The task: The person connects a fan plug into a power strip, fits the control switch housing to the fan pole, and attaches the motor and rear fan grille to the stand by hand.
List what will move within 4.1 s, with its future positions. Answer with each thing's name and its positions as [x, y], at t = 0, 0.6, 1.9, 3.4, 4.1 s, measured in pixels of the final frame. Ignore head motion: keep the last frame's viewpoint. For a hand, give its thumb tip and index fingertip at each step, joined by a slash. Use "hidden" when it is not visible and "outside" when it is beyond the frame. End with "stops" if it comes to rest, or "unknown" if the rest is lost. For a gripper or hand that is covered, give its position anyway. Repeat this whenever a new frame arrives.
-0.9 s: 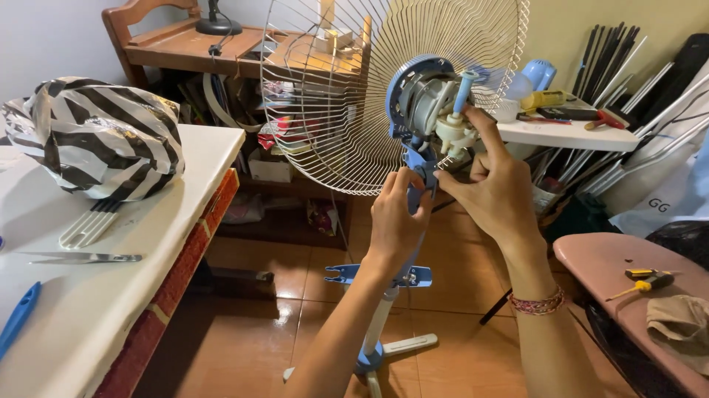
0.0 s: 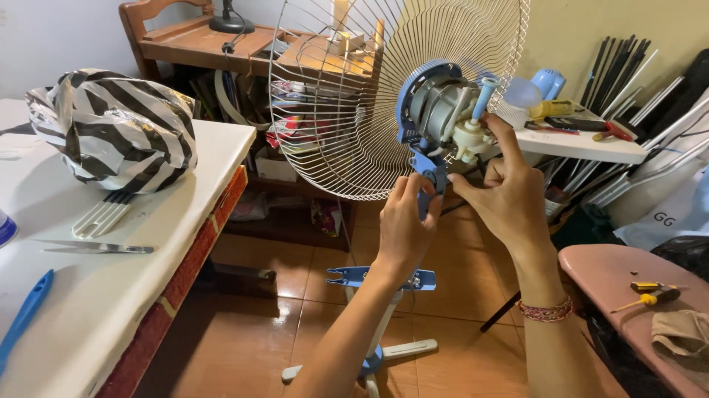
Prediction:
blue and white standing fan: [430, 130] [428, 131] [428, 131] [446, 134] [435, 129]
left hand: [439, 202]/[429, 194] [438, 202]/[430, 194] [435, 202]/[428, 193] [459, 242]/[442, 186] [328, 172]/[322, 161]
right hand: [456, 180]/[476, 119] [454, 181]/[477, 119] [442, 181]/[500, 121] [450, 178]/[464, 159] [438, 179]/[459, 160]

